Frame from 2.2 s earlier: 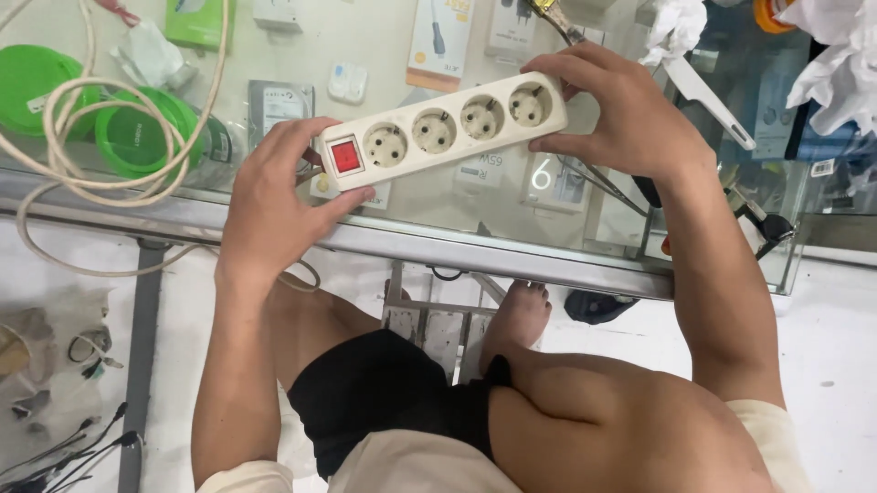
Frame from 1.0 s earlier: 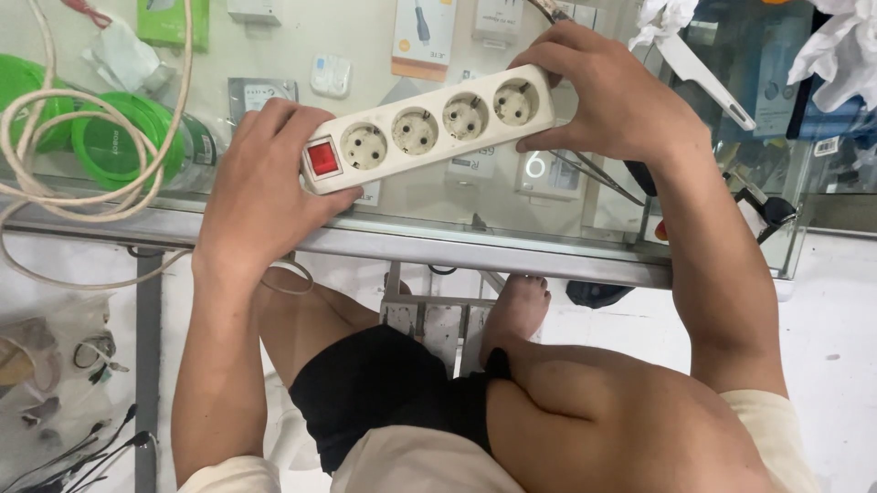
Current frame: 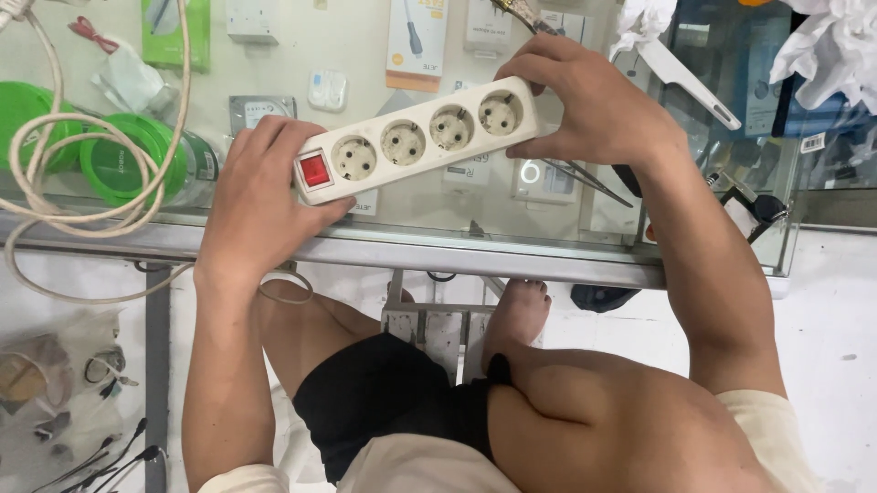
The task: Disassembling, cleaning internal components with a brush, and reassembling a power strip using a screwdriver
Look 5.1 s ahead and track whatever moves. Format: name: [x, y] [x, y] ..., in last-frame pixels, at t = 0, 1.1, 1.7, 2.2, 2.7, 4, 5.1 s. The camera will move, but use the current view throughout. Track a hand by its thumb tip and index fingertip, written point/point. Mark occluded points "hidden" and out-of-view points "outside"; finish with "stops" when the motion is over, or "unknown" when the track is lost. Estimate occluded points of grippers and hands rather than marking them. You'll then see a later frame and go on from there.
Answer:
white four-socket power strip: [415, 140] [417, 140] [419, 144] [419, 144] [415, 141] [416, 143] [417, 163]
left hand: [344, 203]/[323, 141] [376, 206]/[339, 107] [254, 212]/[257, 118] [267, 205]/[260, 119] [346, 199]/[311, 136] [398, 195]/[362, 124] [430, 202]/[352, 137]
right hand: [510, 153]/[496, 84] [508, 186]/[495, 63] unknown

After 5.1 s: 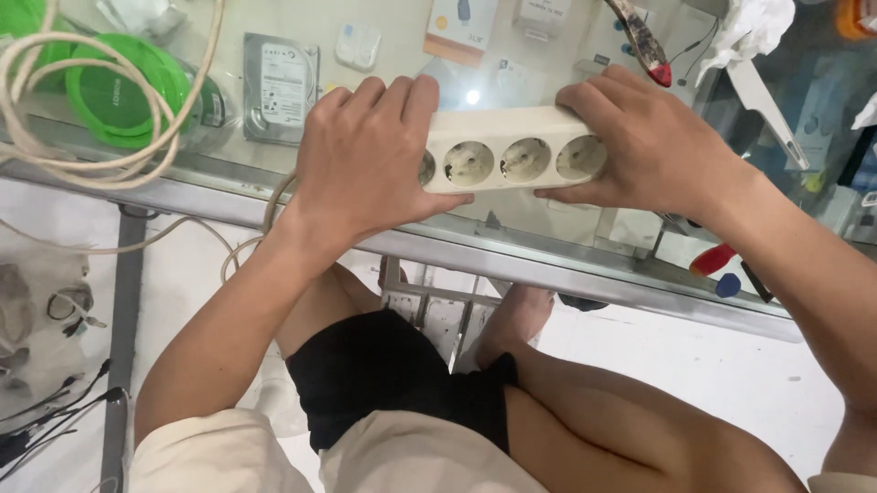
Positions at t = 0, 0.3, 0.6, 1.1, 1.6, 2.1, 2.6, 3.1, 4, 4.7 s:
white four-socket power strip: [477, 153] [477, 150] [477, 153] [476, 160] [480, 159] [491, 169] [492, 176] [481, 177] [473, 203] [474, 161]
black-handled screwdriver: [710, 188] [710, 188] [710, 188] [710, 188] [710, 188] [710, 188] [710, 188] [751, 174] [735, 181] [735, 181]
paintbrush with red-tipped handle: [633, 27] [633, 27] [633, 27] [633, 27] [633, 27] [633, 27] [633, 27] [633, 27] outside outside
left hand: [481, 198]/[414, 114] [460, 204]/[426, 121] [462, 202]/[420, 123] [459, 225]/[430, 119] [462, 205]/[418, 136] [508, 189]/[460, 123] [506, 197]/[459, 133] [489, 206]/[451, 134] [479, 236]/[453, 155] [475, 190]/[456, 125]
right hand: [545, 196]/[565, 111] [546, 194]/[566, 111] [545, 197]/[569, 111] [548, 203]/[566, 110] [550, 198]/[570, 114] outside [721, 137]/[744, 116] [730, 186]/[734, 177] [664, 11]/[660, 3] [663, 59]/[678, 42]

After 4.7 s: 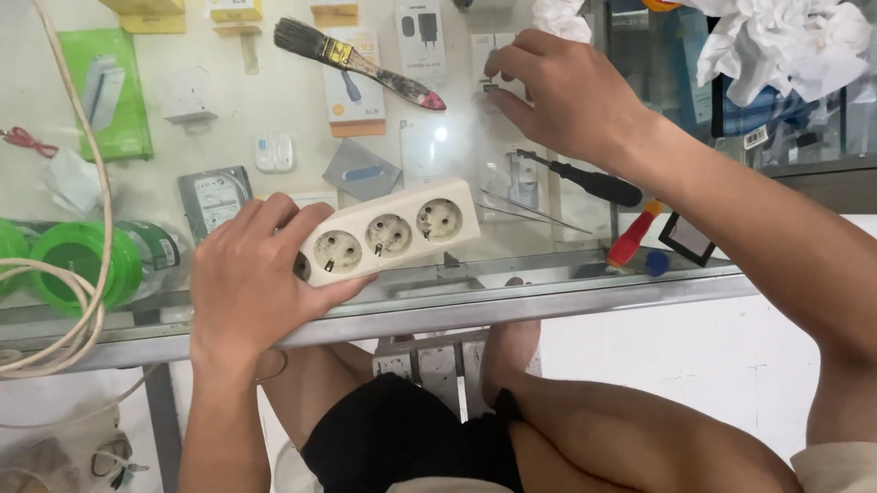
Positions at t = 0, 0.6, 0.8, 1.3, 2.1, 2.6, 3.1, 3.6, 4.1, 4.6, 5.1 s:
right hand: [495, 94]/[499, 77] [503, 95]/[502, 114] [486, 100]/[487, 114] [452, 162]/[445, 166] [445, 198]/[438, 188] [447, 200]/[438, 192] [428, 216]/[425, 208] [420, 210]/[438, 214] [418, 213]/[432, 213] [516, 153]/[491, 124] [674, 183]/[708, 196]

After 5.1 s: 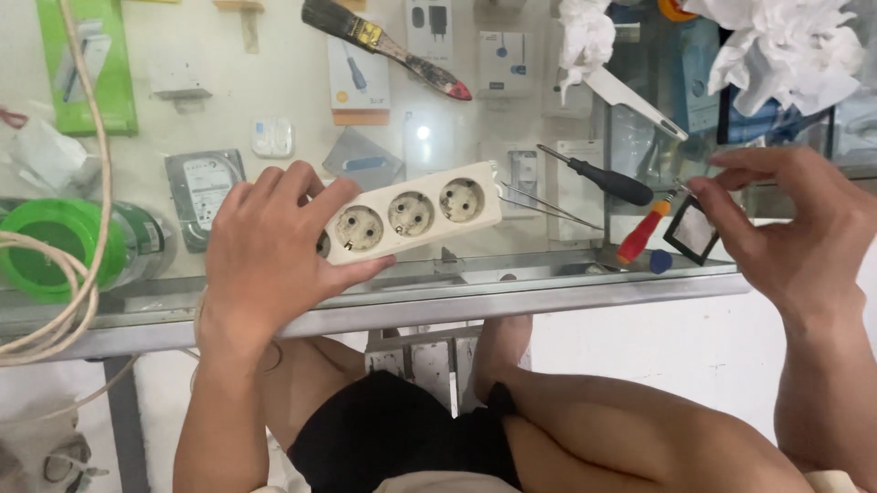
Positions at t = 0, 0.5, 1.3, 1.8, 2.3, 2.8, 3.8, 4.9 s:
black-handled screwdriver: [600, 177] [600, 177] [600, 177] [603, 168] [531, 193] [511, 183] [492, 197] [465, 209]
right hand: [690, 182]/[721, 196] [764, 49]/outside [771, 54]/[863, 15] [612, 185]/[625, 162] [554, 195]/[527, 178] [533, 179]/[502, 174] [518, 184]/[478, 187] [490, 190]/[494, 213]

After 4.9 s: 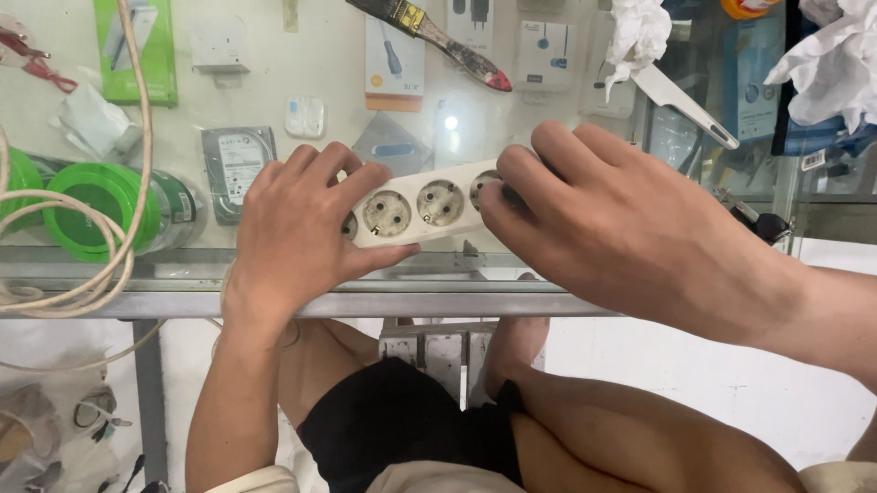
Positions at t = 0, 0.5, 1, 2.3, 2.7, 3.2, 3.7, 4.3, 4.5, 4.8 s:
right hand: [536, 177]/[537, 202] [532, 179]/[530, 195] [533, 181]/[531, 196] [537, 183]/[519, 191] [543, 191]/[515, 205] [535, 186]/[501, 187] [530, 191]/[502, 202] [507, 191]/[514, 202] [520, 180]/[485, 193] [516, 187]/[505, 188]

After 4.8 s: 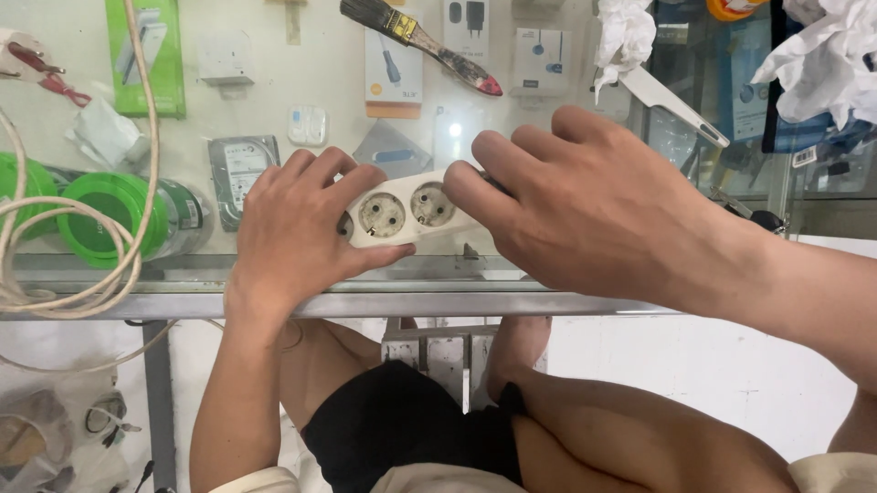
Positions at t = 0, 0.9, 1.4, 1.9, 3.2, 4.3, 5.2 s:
right hand: [502, 186]/[491, 187] [507, 173]/[498, 186] [496, 196]/[482, 188] [519, 195]/[483, 187] [488, 217]/[491, 189] [525, 197]/[491, 185] [504, 183]/[498, 184]

